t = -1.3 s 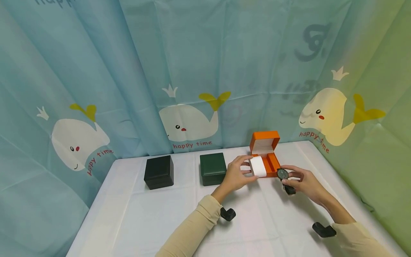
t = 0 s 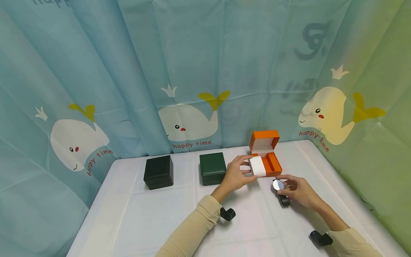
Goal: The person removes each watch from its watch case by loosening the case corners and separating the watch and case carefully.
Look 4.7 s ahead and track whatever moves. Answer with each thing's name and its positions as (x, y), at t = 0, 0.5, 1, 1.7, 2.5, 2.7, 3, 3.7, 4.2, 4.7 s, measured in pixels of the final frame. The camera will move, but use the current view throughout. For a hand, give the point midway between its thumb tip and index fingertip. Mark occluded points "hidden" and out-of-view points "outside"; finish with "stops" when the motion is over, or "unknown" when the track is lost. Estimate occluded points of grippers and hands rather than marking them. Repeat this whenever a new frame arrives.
white watch cushion: (258, 166) (258, 166) (259, 167) (258, 166) (258, 166) (258, 165) (258, 165) (258, 165) (261, 163) (263, 159)
left hand: (256, 167) (256, 167) (257, 168) (256, 167) (256, 167) (256, 167) (256, 167) (257, 166) (259, 164) (261, 159)
right hand: (277, 185) (277, 187) (276, 188) (277, 185) (277, 184) (278, 184) (279, 182) (280, 180) (282, 178) (284, 176)

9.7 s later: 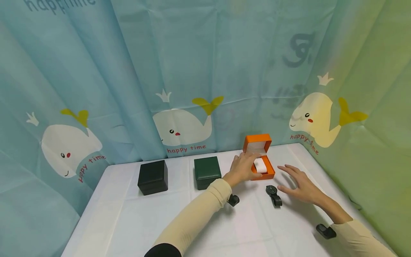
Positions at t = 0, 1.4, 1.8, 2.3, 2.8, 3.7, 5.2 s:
left hand: (262, 166) (248, 167) (244, 166) (238, 166) (234, 165) (221, 163) (195, 169)
right hand: (279, 179) (271, 175) (268, 174) (262, 171) (256, 169) (240, 167) (217, 167)

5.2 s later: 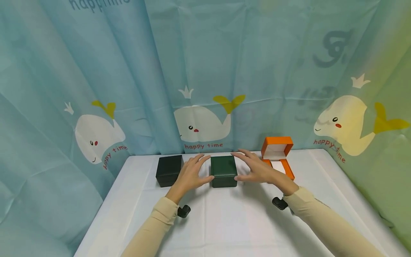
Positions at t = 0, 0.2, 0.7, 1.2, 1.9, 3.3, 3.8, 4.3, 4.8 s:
right hand: (234, 166) (231, 167) (226, 168) stops

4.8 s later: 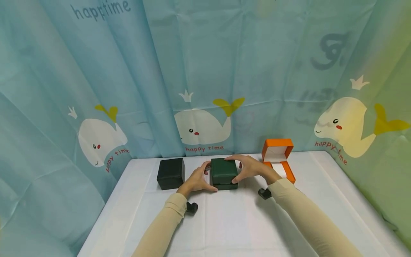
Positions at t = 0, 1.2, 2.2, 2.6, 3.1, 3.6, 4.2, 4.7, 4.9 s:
right hand: (228, 172) (229, 166) (229, 156) (231, 149) (231, 147) (232, 147) (235, 152) (236, 157) (236, 159)

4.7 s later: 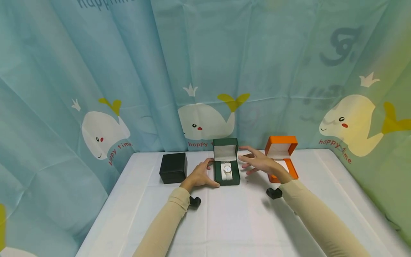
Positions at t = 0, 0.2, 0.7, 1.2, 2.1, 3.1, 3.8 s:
right hand: (239, 154) (239, 155) (238, 158) (236, 163) (235, 169) stops

